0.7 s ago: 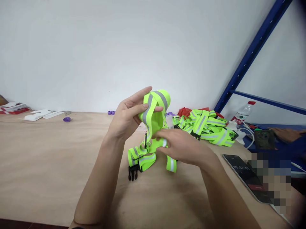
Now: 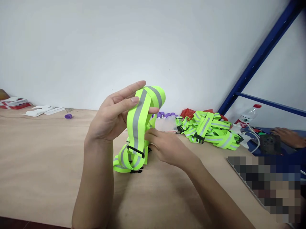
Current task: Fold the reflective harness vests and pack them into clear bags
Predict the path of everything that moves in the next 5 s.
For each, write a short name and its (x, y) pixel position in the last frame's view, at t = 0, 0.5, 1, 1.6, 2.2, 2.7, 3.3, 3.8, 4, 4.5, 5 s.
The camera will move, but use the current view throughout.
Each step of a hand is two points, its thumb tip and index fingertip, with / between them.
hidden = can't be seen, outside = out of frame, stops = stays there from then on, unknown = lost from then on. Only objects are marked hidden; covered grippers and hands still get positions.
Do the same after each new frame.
neon yellow reflective harness vest: (138, 130) (131, 132) (129, 137) (171, 151) (175, 139) (173, 122) (195, 151) (187, 131) (184, 122) (199, 123) (185, 160)
left hand: (143, 97)/(145, 82) (122, 87)/(116, 71) (103, 87)/(95, 70) (169, 120)/(164, 106) (122, 89)/(125, 87) (112, 87)/(113, 87) (187, 170)/(175, 161) (160, 110)/(157, 115) (149, 93)/(141, 94) (107, 69)/(104, 72) (96, 84)/(71, 73)
right hand: (153, 142)/(142, 139) (145, 178)/(150, 178) (154, 162)/(146, 158) (178, 116)/(175, 114) (188, 132)/(180, 120) (235, 104)/(230, 92) (232, 101)/(224, 95) (279, 102)/(285, 92) (278, 93)/(280, 91) outside outside/(300, 109)

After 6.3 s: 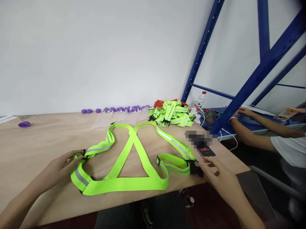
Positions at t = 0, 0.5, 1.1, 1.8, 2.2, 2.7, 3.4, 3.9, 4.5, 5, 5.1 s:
neon yellow reflective harness vest: (134, 141) (134, 145) (133, 144) (132, 145) (133, 145) (132, 144) (132, 144) (133, 142) (128, 145) (127, 144) (128, 142)
left hand: (91, 152)/(92, 150) (81, 148)/(79, 139) (171, 200)/(170, 170) (171, 187)/(172, 172) (163, 190)/(166, 183) (163, 188)/(167, 182) (161, 188)/(167, 182) (145, 186)/(152, 178) (95, 181)/(100, 172) (81, 170)/(76, 182) (81, 172)/(81, 178)
right hand: (201, 163)/(202, 160) (209, 159)/(208, 150) (214, 159)/(212, 161) (177, 172)/(165, 162) (180, 189)/(178, 172) (182, 183)/(176, 167) (178, 179)/(170, 170) (184, 179)/(177, 173) (181, 173)/(175, 164) (130, 198)/(123, 200) (119, 199)/(112, 199)

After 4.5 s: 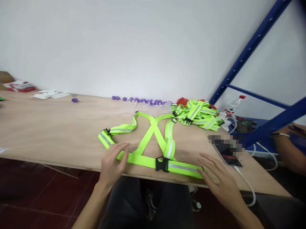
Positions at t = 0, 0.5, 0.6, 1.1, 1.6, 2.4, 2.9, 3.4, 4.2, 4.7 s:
neon yellow reflective harness vest: (154, 130) (152, 129) (152, 128) (153, 128) (154, 128) (154, 129) (154, 130) (160, 137) stops
left hand: (126, 150)/(130, 145) (113, 141)/(109, 148) (113, 142)/(112, 147) (119, 130)/(110, 133) (109, 124)/(112, 126) (90, 123)/(96, 121) (91, 119)/(99, 118) (145, 151)/(149, 139) (150, 170)/(152, 158) (153, 163)/(152, 151)
right hand: (200, 168)/(195, 159) (152, 171)/(146, 170) (141, 170)/(136, 167) (138, 171)/(134, 168) (139, 171)/(134, 169) (139, 167)/(135, 167) (140, 167)/(136, 170) (143, 172)/(142, 176) (170, 168)/(169, 161) (172, 164)/(173, 159)

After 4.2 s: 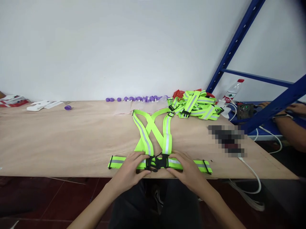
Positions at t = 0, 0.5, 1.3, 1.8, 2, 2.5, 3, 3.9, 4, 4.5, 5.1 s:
left hand: (149, 170)/(150, 158) (151, 163)/(149, 151) (153, 164)/(153, 150) (154, 163)/(154, 151) (156, 164)/(155, 152) (157, 165)/(156, 153) (129, 167)/(126, 151) (119, 166)/(125, 153) (118, 165)/(125, 152) (114, 159)/(120, 148) (115, 168)/(119, 145)
right hand: (170, 166)/(168, 159) (172, 162)/(172, 156) (172, 162)/(172, 155) (173, 162)/(172, 155) (172, 163)/(171, 155) (170, 164)/(170, 156) (197, 164)/(196, 152) (208, 167)/(203, 157) (209, 167)/(203, 157) (212, 162)/(204, 151) (206, 174)/(199, 155)

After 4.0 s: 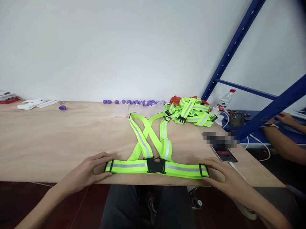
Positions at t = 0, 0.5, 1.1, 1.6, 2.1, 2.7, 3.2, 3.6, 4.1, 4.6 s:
neon yellow reflective harness vest: (155, 140) (155, 138) (153, 142) (153, 143) (154, 143) (156, 147) (156, 147) (157, 148) stops
left hand: (111, 171)/(119, 156) (108, 164)/(115, 152) (108, 174)/(114, 150) (165, 194)/(173, 174) (162, 194)/(174, 175) (169, 200)/(174, 178) (171, 197)/(173, 177) (170, 181)/(172, 177) (169, 181)/(173, 178) (169, 183)/(173, 180)
right hand: (202, 174)/(197, 164) (205, 169)/(198, 157) (200, 181)/(194, 162) (194, 186)/(199, 165) (190, 170)/(186, 161) (165, 123)/(165, 116) (167, 115)/(166, 115) (169, 111)/(166, 111) (168, 116)/(167, 113) (167, 120)/(168, 118)

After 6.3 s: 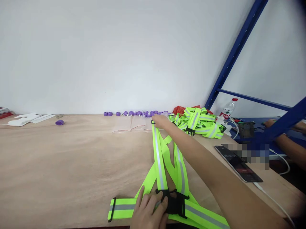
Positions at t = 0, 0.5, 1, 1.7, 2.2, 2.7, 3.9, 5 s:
neon yellow reflective harness vest: (170, 169) (170, 172) (171, 171) (169, 167) (168, 163) (167, 161) (172, 162) (177, 162)
left hand: (164, 207)/(167, 200) (162, 209)/(166, 202) (163, 211)/(167, 199) (163, 213)/(166, 196) (147, 207)/(151, 183) unknown
right hand: (152, 125)/(152, 121) (156, 144)/(154, 138) (154, 146)/(153, 137) outside/(210, 227) (224, 194)/(224, 200) (222, 190)/(226, 179) (155, 225)/(149, 194) (152, 213)/(150, 196)

